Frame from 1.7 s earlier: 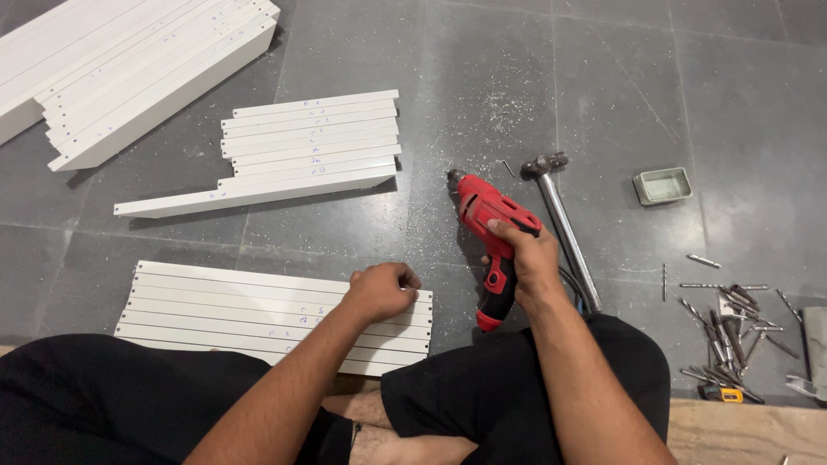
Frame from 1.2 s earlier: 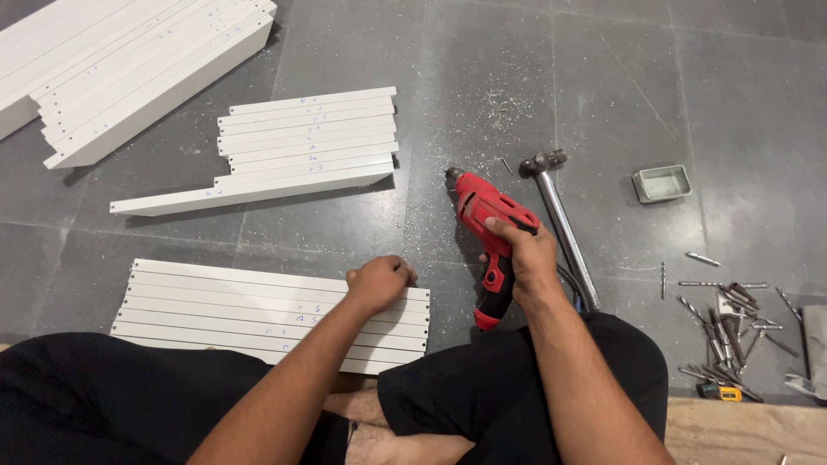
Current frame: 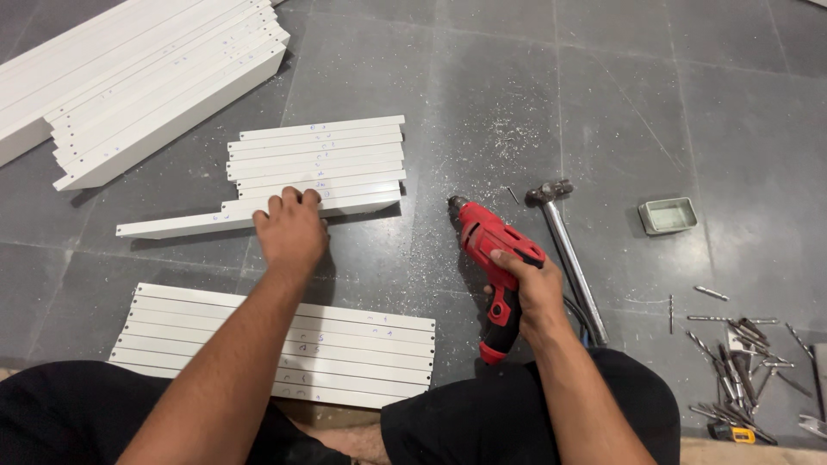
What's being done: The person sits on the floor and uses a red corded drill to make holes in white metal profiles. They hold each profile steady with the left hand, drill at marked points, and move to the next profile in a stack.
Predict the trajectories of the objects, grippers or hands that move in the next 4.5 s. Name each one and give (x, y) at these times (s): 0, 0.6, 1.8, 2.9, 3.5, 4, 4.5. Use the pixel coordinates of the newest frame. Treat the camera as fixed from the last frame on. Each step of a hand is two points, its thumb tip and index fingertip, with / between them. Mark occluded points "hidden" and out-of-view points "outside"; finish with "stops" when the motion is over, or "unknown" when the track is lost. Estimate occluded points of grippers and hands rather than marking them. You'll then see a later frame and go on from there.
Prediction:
red corded drill: (500, 258) (497, 256) (501, 258) (497, 258) (511, 309) (502, 327) (494, 320)
long white metal profile: (258, 217) (259, 222) (286, 297) (281, 300) (264, 297) stops
left hand: (321, 227)/(310, 203) (307, 212)/(302, 198) (371, 309)/(362, 302) (382, 312)/(374, 301) stops
right hand: (495, 255)/(501, 243) (495, 253)/(500, 245) (497, 256)/(502, 243) (488, 261)/(499, 242) (507, 344)/(508, 274) (498, 371)/(495, 293) (477, 351)/(485, 293)

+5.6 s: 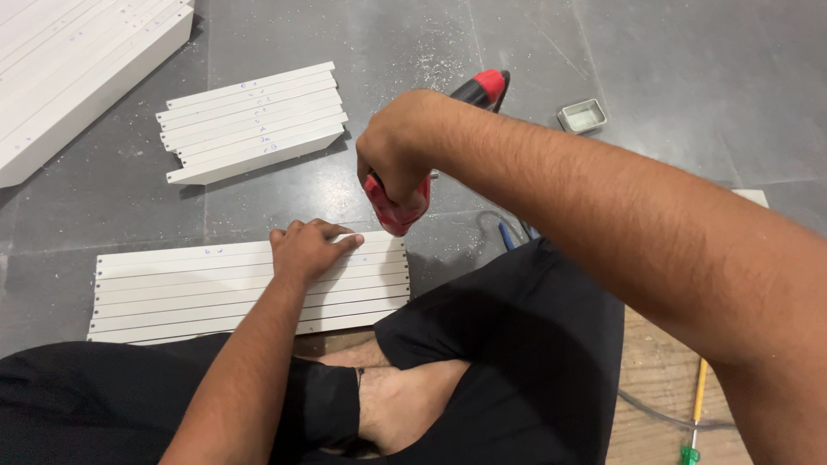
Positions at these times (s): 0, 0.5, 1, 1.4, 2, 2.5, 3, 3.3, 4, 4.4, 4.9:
red corded drill: (407, 181) (433, 179) (443, 195) (470, 198) (468, 197) (468, 194) (401, 188) (400, 189) (400, 183) (406, 183) (452, 185)
long white metal profile: (249, 249) (225, 235) (247, 256) (252, 257) stops
left hand: (365, 243)/(349, 241) (368, 242)/(390, 227) (375, 246)/(361, 238) stops
right hand: (431, 198)/(383, 192) (438, 198)/(426, 176) (453, 215)/(432, 188) (484, 225)/(455, 179) (484, 221)/(453, 177) (482, 219)/(452, 176) (418, 206)/(418, 202) (415, 209)/(399, 200) (431, 200)/(382, 193) (423, 204)/(395, 191) (476, 202)/(436, 168)

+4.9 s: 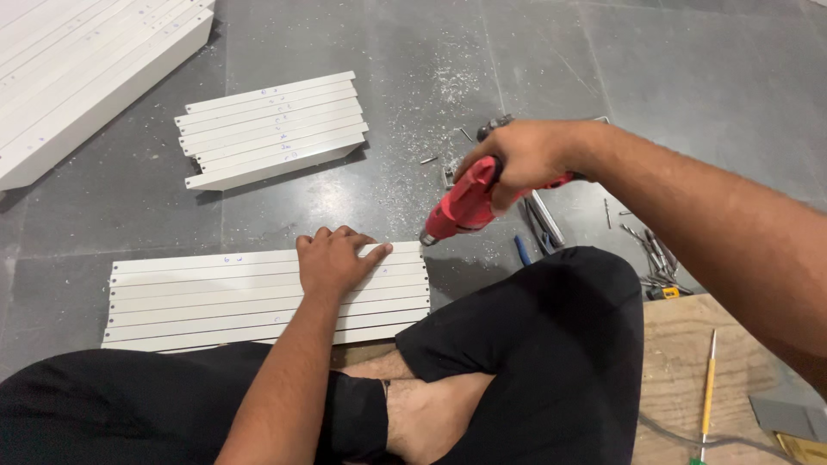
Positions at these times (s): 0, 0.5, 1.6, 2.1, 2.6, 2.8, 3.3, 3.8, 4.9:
red corded drill: (479, 196) (477, 198) (473, 197) (472, 195) (464, 197) (461, 201) (476, 211) (470, 204) (478, 213)
right hand: (506, 214)/(462, 179) (509, 217)/(463, 180) (505, 213)/(459, 178) (505, 215)/(461, 180) (486, 219)/(457, 186) (454, 218)/(464, 203) (469, 231)/(458, 201) (463, 228)/(460, 193) (471, 240)/(468, 203)

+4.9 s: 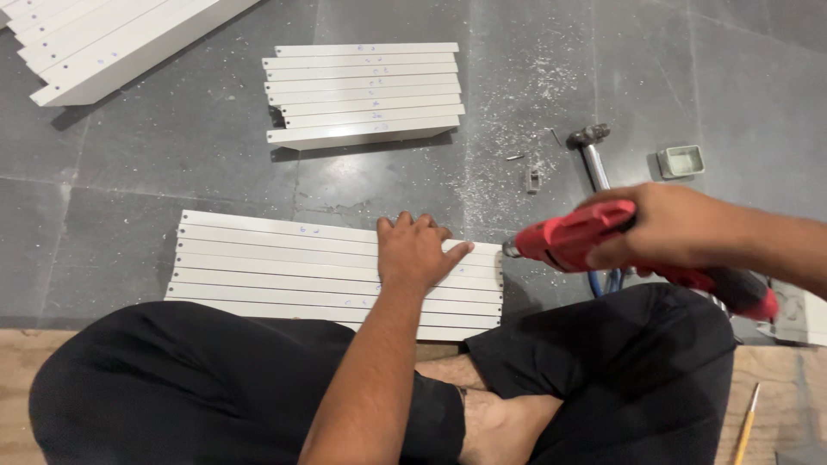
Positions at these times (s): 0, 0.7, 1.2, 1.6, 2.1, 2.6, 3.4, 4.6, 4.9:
red corded drill: (596, 238) (603, 235) (598, 234) (579, 236) (594, 238) (587, 238) (581, 236) (564, 242) (571, 231)
right hand: (589, 266)/(578, 223) (596, 259)/(580, 211) (598, 261)/(579, 210) (603, 271)/(563, 208) (600, 273)/(582, 213) (611, 279)/(582, 213) (608, 265)/(576, 216) (593, 264)/(542, 225) (604, 269)/(558, 212)

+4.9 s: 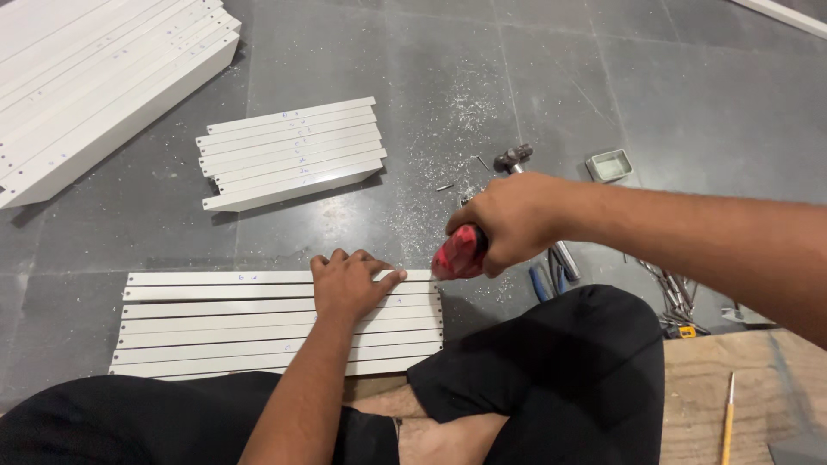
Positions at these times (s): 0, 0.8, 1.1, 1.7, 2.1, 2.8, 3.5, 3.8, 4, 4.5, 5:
red corded drill: (468, 247) (498, 208) (496, 198) (489, 199) (510, 212) (500, 206) (432, 187) (435, 194) (445, 192) (467, 192) (468, 196)
long white metal profile: (280, 276) (301, 278) (289, 290) stops
short white metal profile: (293, 187) (293, 187) (293, 187) (321, 218) (321, 242) (325, 242) (321, 245) (320, 247) (318, 245) (336, 242) (336, 241)
left hand: (405, 276)/(387, 270) (406, 277)/(384, 274) (352, 226)/(334, 203) (340, 225)/(322, 209) (377, 249)/(365, 226) (380, 248)/(374, 229) (371, 247)/(367, 231) (376, 250)/(366, 233) (379, 249)/(369, 230) (390, 240)/(385, 231) (390, 241)/(385, 228)
right hand: (497, 277)/(458, 231) (496, 208)/(500, 182) (493, 200)/(493, 182) (489, 202)/(487, 185) (514, 222)/(509, 190) (492, 221)/(495, 180) (390, 182)/(415, 179) (425, 215)/(448, 198) (448, 224)/(436, 188) (475, 219)/(458, 171) (488, 222)/(468, 176)

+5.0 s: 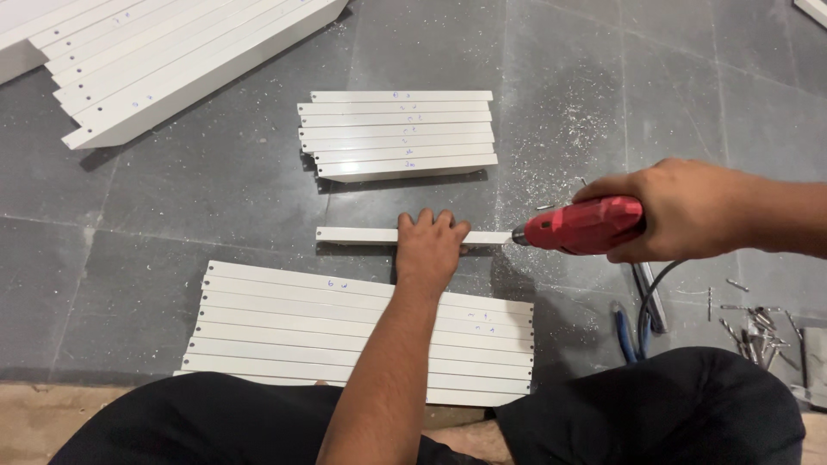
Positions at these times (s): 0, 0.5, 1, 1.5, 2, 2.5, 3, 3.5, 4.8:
red corded drill: (591, 225) (589, 222) (587, 224) (575, 224) (672, 189) (613, 251) (618, 229) (618, 214) (618, 243)
short white metal profile: (413, 236) (415, 237) (414, 235) (413, 229) (401, 236) (400, 257) (404, 270) (402, 270) (409, 271)
short white metal profile: (407, 168) (407, 168) (407, 168) (407, 168) (407, 168) (407, 168) (407, 168) (407, 168) (409, 224)
left hand: (464, 247)/(459, 231) (466, 248)/(460, 231) (464, 244)/(458, 231) (457, 240)/(460, 232) (458, 251)/(448, 235) (461, 266)/(446, 256) (463, 282)/(449, 270) (464, 281)/(445, 271) (450, 240)/(443, 216)
right hand: (616, 260)/(589, 201) (619, 259)/(594, 197) (615, 257)/(585, 198) (605, 260)/(559, 205) (670, 227)/(662, 161) (632, 252)/(612, 236) (643, 225)/(608, 218) (640, 224)/(608, 212) (634, 255)/(615, 237)

